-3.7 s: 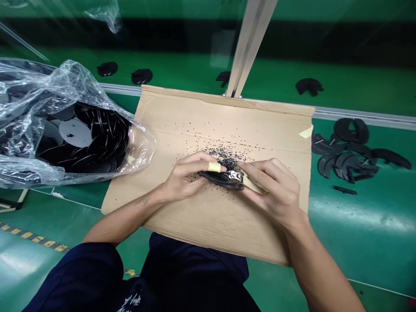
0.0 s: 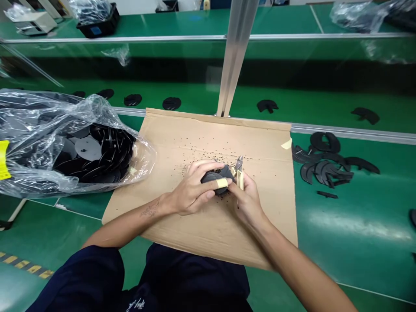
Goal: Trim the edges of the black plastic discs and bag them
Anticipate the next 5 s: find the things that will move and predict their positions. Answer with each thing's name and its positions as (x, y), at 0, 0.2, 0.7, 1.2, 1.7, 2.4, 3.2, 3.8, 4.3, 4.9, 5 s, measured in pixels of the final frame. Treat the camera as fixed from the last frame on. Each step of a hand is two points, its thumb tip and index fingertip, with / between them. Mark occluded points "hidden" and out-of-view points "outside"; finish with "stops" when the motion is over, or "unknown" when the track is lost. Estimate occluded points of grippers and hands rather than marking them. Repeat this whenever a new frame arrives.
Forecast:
cutting pliers with yellow taped handles: (239, 173) (235, 175) (231, 178) (230, 178) (230, 180) (232, 186) (229, 188) (229, 190) (230, 188) stops
curved black plastic piece: (222, 179) (219, 180) (215, 182) (214, 183) (215, 184) (210, 182) (209, 183) (209, 184) (208, 183) (201, 182) (203, 182)
black plastic disc: (213, 180) (212, 183) (212, 184) (212, 185) (214, 186) (208, 183) (207, 184) (208, 185) (207, 183) (200, 182) (202, 183)
left hand: (214, 191)/(229, 180) (213, 179)/(219, 165) (211, 181)/(223, 170) (211, 180)/(224, 168) (214, 183)/(221, 167) (213, 185)/(216, 174) (212, 187)/(215, 176) (211, 189)/(216, 178) (213, 188)/(215, 178) (211, 187)/(211, 175) (211, 188)/(211, 176)
right hand: (222, 176)/(223, 170) (217, 178)/(220, 170) (213, 181)/(217, 176) (212, 181)/(217, 180) (214, 179)/(219, 179) (217, 183)/(219, 181) (216, 185)/(216, 185) (214, 185)/(217, 187) (212, 186)/(217, 184) (225, 181)/(221, 175) (225, 182)/(220, 175)

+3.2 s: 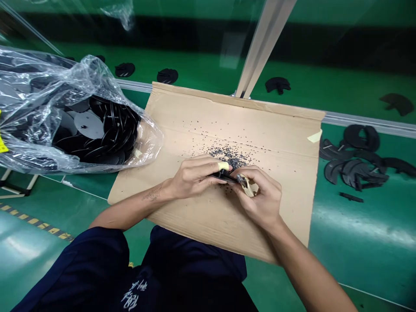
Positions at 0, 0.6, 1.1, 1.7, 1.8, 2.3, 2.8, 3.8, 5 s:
cutting pliers with yellow taped handles: (246, 185) (247, 186) (249, 184) (250, 180) (247, 180) (246, 181) (244, 182) (246, 175) (257, 174)
curved black plastic piece: (224, 176) (224, 177) (222, 177) (214, 174) (216, 175) (218, 176) (217, 179) (218, 172) (223, 176)
black plastic disc: (222, 177) (222, 178) (220, 177) (213, 174) (215, 176) (216, 177) (216, 179) (217, 173) (222, 177)
left hand: (227, 181)/(232, 169) (226, 183)/(234, 171) (229, 183)/(232, 171) (226, 181)/(227, 168) (226, 182)/(227, 169) (226, 183)/(229, 169) (227, 185)/(227, 175) (227, 177)/(229, 167) (221, 173)/(228, 168)
right hand: (231, 179)/(231, 179) (229, 179)/(232, 182) (227, 180)/(233, 178) (242, 175)/(238, 168) (241, 176)/(237, 168) (237, 177)/(237, 169) (240, 177)/(236, 169) (241, 173)/(236, 164) (252, 169)/(245, 163)

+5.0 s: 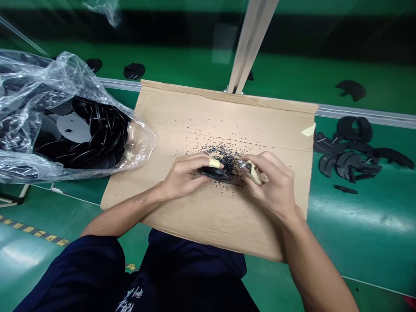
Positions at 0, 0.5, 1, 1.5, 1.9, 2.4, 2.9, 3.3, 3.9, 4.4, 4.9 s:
cutting pliers with yellow taped handles: (252, 171) (242, 179) (241, 180) (242, 178) (241, 173) (242, 170) (241, 172) (244, 171) (257, 174) (264, 164) (264, 169)
curved black plastic piece: (218, 174) (219, 177) (219, 178) (219, 179) (220, 173) (196, 60) (166, 65) stops
black plastic disc: (217, 175) (217, 178) (218, 179) (217, 180) (218, 174) (196, 60) (166, 65) stops
curved black plastic piece: (250, 75) (250, 75) (250, 75) (250, 75) (250, 75) (250, 75) (240, 68) (224, 32) (227, 188) (238, 168) (238, 172)
black plastic disc: hidden hidden hidden hidden hidden hidden hidden hidden hidden (98, 123) (225, 157)
left hand: (215, 172)/(222, 166) (214, 174)/(222, 170) (219, 176)/(224, 172) (217, 178)/(223, 173) (220, 177)/(228, 168) (196, 66)/(198, 67) (246, 69)/(242, 63) (224, 51)/(219, 49) (219, 180)/(218, 169) (90, 123)/(93, 111) (213, 156)/(218, 156)
right hand: (246, 166)/(239, 161) (240, 170)/(233, 165) (243, 170)/(236, 164) (239, 173)/(231, 172) (244, 167)/(237, 161) (244, 169)/(240, 163) (245, 172)/(241, 165) (249, 170)/(240, 164) (234, 177)/(238, 176) (240, 159)/(245, 159) (242, 163)/(246, 169)

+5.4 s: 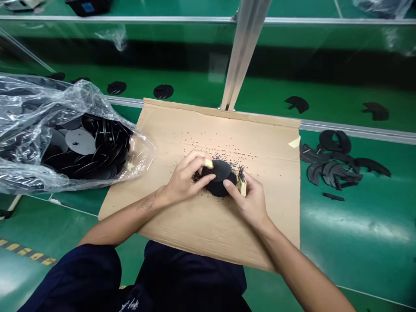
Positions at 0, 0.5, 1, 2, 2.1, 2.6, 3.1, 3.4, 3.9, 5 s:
cutting pliers with yellow taped handles: (242, 182) (242, 180) (240, 182) (236, 193) (236, 193) (236, 193) (239, 192) (238, 195) (239, 193) (231, 182)
curved black plastic piece: (222, 179) (219, 179) (218, 178) (214, 185) (213, 185) (213, 186) (208, 184) (209, 193) (210, 184) (206, 174)
black plastic disc: (216, 177) (215, 178) (215, 177) (211, 185) (211, 185) (211, 186) (206, 184) (207, 194) (209, 184) (204, 175)
left hand: (215, 175)/(214, 166) (214, 175)/(216, 161) (213, 175)/(217, 160) (214, 188)/(223, 174) (215, 188)/(222, 177) (214, 189)/(219, 179) (217, 193)/(220, 180) (212, 185)/(217, 188) (209, 195)/(219, 180) (209, 176)/(213, 169)
right hand: (222, 178)/(226, 180) (222, 177)/(224, 178) (221, 178)/(225, 179) (222, 186)/(219, 185) (221, 187)/(219, 186) (218, 188)/(218, 189) (219, 186)/(220, 184) (221, 190)/(220, 191) (220, 188)/(222, 189) (225, 183)/(223, 168)

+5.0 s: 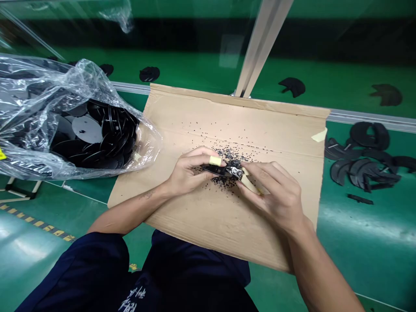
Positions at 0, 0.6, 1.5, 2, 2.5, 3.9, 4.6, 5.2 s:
cutting pliers with yellow taped handles: (246, 179) (244, 179) (247, 174) (232, 189) (254, 172) (244, 182) (255, 169) (253, 175)
curved black plastic piece: (218, 170) (218, 173) (214, 168) (217, 167) (218, 166) (222, 180) (219, 115) (207, 84)
black plastic disc: (216, 170) (216, 173) (213, 168) (215, 167) (217, 166) (221, 180) (219, 115) (207, 84)
left hand: (221, 172)/(226, 164) (220, 173)/(226, 166) (219, 169)/(224, 161) (217, 166)/(222, 156) (207, 162)/(224, 161) (215, 173)/(229, 173) (215, 97)/(211, 115) (211, 80)/(207, 73)
right hand: (238, 180)/(237, 163) (240, 179)/(237, 163) (243, 174)/(244, 162) (229, 185)/(228, 176) (244, 171)/(247, 154) (241, 181)/(234, 171) (253, 166)/(253, 154) (251, 172)/(251, 161)

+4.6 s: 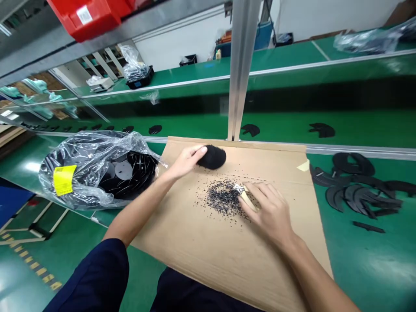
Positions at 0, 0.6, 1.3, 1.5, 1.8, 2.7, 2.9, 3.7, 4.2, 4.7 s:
cutting pliers with yellow taped handles: (245, 196) (244, 202) (237, 205) (242, 204) (272, 201) (251, 203) (252, 199) (245, 200) (241, 203) (243, 210)
curved black plastic piece: (211, 157) (205, 135) (192, 132) stops
black plastic disc: (211, 157) (205, 135) (192, 132) stops
curved black plastic piece: (250, 130) (250, 130) (258, 134) (262, 130) (273, 147) (230, 196) (229, 198) (227, 205) (223, 207) (217, 202)
black plastic disc: hidden hidden hidden hidden hidden (132, 160) (123, 155) (223, 205) (220, 208) (213, 201)
left hand: (207, 146)/(207, 156) (208, 132)/(205, 128) (264, 144)/(261, 139) (270, 136)/(267, 128) (257, 149)/(264, 150) (129, 157)/(127, 161) (119, 147)/(117, 154) (218, 189)/(221, 195) (219, 193)/(219, 197) (222, 202)/(225, 194)
right hand: (243, 194)/(241, 184) (242, 199)/(241, 190) (240, 205)/(235, 196) (248, 201)/(239, 196) (264, 191)/(266, 177) (234, 196)/(238, 194) (231, 195)/(239, 192) (226, 200)/(236, 203) (220, 202)/(231, 205) (227, 203)/(228, 203)

